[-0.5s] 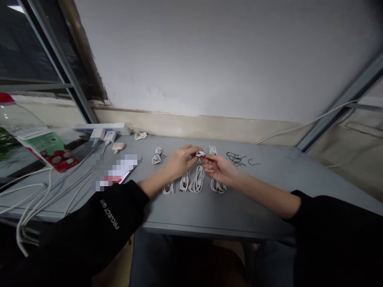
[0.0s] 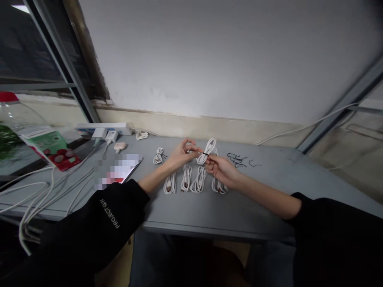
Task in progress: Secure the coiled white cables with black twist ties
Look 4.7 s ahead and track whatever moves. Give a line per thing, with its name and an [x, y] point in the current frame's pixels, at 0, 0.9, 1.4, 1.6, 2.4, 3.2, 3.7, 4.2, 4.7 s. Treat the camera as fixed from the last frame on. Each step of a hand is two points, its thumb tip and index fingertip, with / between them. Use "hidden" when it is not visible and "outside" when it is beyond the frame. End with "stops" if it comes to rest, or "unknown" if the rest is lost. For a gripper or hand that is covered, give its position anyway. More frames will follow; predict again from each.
coiled white cable: [206, 151] [207, 148] [205, 156] [205, 155] [191, 150] [174, 151] hidden hidden hidden
black twist tie: [205, 154] [205, 154] [206, 152] [206, 151] [194, 147] hidden hidden hidden hidden
left hand: [203, 155]/[199, 146] [204, 156]/[206, 147] [202, 153]/[207, 153] [206, 154]/[202, 144] [193, 147]/[190, 141] [178, 149]/[176, 144] [190, 155]/[190, 148] [190, 160]/[190, 159] [189, 159]/[191, 155]
right hand: [204, 152]/[208, 158] [204, 154]/[207, 158] [206, 152]/[209, 156] [206, 151]/[209, 155] [208, 154]/[206, 153] [211, 158]/[208, 156] [212, 157]/[210, 156] [210, 161]/[205, 162] [201, 158]/[195, 158]

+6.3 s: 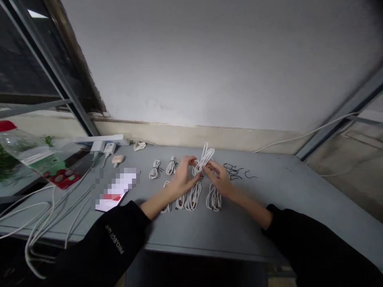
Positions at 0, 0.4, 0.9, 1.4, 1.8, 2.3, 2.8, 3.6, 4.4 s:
coiled white cable: [203, 159] [198, 168] [186, 159] [189, 163] [191, 162] [195, 164] [198, 167] [199, 165] [196, 170]
black twist tie: hidden hidden hidden hidden [223, 163] [212, 152] [194, 167] [198, 170] [198, 170]
left hand: [199, 172]/[198, 158] [198, 176]/[204, 166] [193, 162]/[189, 169] [192, 163]/[188, 172] [194, 164]/[193, 169] [193, 168]/[193, 165] [196, 171]/[198, 172] [196, 163]/[194, 175] [197, 162]/[197, 175]
right hand: [202, 167]/[200, 168] [197, 175]/[193, 175] [219, 160]/[217, 159] [225, 164]/[227, 166] [223, 162]/[224, 165] [214, 156]/[210, 154] [197, 173]/[193, 169] [199, 170]/[208, 162] [196, 172]/[199, 170]

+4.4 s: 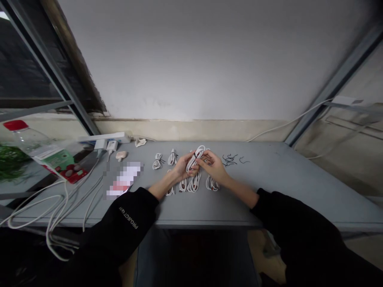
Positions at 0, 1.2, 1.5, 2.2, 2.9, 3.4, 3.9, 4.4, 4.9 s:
left hand: [195, 151]/[197, 161] [200, 148]/[198, 154] [201, 149]/[199, 154] [200, 155]/[200, 156] [199, 157]/[199, 159] [201, 156]/[199, 160] [198, 157]/[197, 159] [200, 150]/[197, 160] [201, 150]/[198, 158]

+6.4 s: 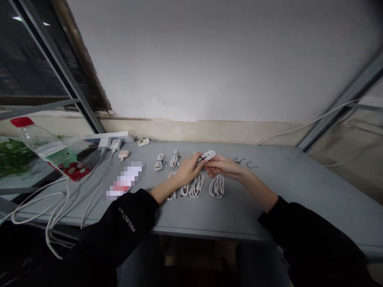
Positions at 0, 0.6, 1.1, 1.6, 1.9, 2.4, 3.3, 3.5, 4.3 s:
coiled white cable: [206, 157] [213, 166] [211, 164] [212, 163] [212, 163] [203, 155] [203, 159] [203, 160] [201, 157]
black twist tie: [202, 159] [208, 167] [206, 165] [206, 165] [206, 164] [200, 156] [203, 159] [204, 158] [203, 155]
left hand: [206, 161]/[205, 160] [211, 170]/[210, 169] [209, 168]/[206, 168] [210, 168]/[208, 168] [209, 167]/[208, 167] [203, 157]/[202, 161] [203, 156]/[203, 163] [203, 156]/[206, 161] [201, 155]/[204, 156]
right hand: [202, 165]/[207, 169] [209, 173]/[210, 173] [208, 172]/[208, 172] [208, 171]/[209, 171] [208, 171]/[210, 169] [200, 166]/[201, 165] [201, 159]/[205, 167] [203, 157]/[205, 165] [206, 157]/[207, 155]

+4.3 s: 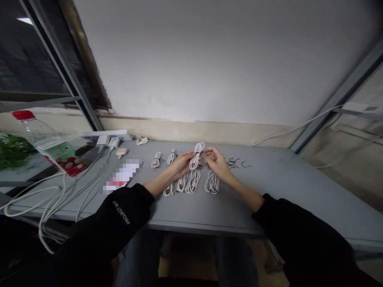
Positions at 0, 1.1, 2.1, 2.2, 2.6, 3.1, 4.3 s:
coiled white cable: [197, 155] [199, 156] [185, 156] [184, 156] [185, 156] hidden hidden
coiled white cable: [194, 156] [194, 156] [194, 156] [194, 156] [194, 156] [195, 158] [193, 148]
black twist tie: [199, 153] [200, 153] [187, 155] [186, 155] [187, 155] hidden hidden
left hand: [197, 154]/[200, 154] [200, 154]/[201, 152] [186, 157]/[184, 154] [186, 156]/[183, 154] [183, 152]/[184, 150] [185, 151]/[188, 149] [198, 149]/[199, 157]
right hand: [202, 155]/[203, 153] [202, 153]/[203, 159] [205, 157]/[201, 154] [200, 160]/[197, 156] [197, 164]/[194, 160] [192, 163]/[198, 161] [193, 157]/[192, 158]

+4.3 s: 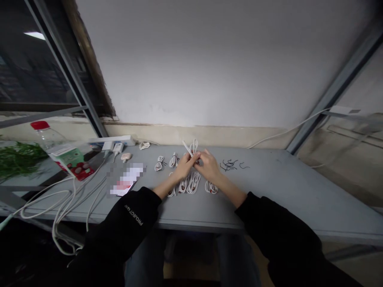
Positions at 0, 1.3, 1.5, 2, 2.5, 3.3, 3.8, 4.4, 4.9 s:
coiled white cable: [193, 151] [199, 158] [199, 157] [200, 158] [197, 156] [191, 154] stops
black twist tie: hidden hidden hidden hidden hidden [224, 165] [224, 163] [213, 148] [199, 153]
left hand: [198, 152]/[199, 159] [197, 160]/[195, 157] stops
right hand: [193, 160]/[192, 160] [198, 152]/[199, 157] [199, 151]/[199, 156] [200, 151]/[200, 156] [196, 150]/[200, 155] [222, 164]/[227, 166] [225, 168]/[227, 170] [213, 151]/[212, 149] [199, 155]/[197, 156]

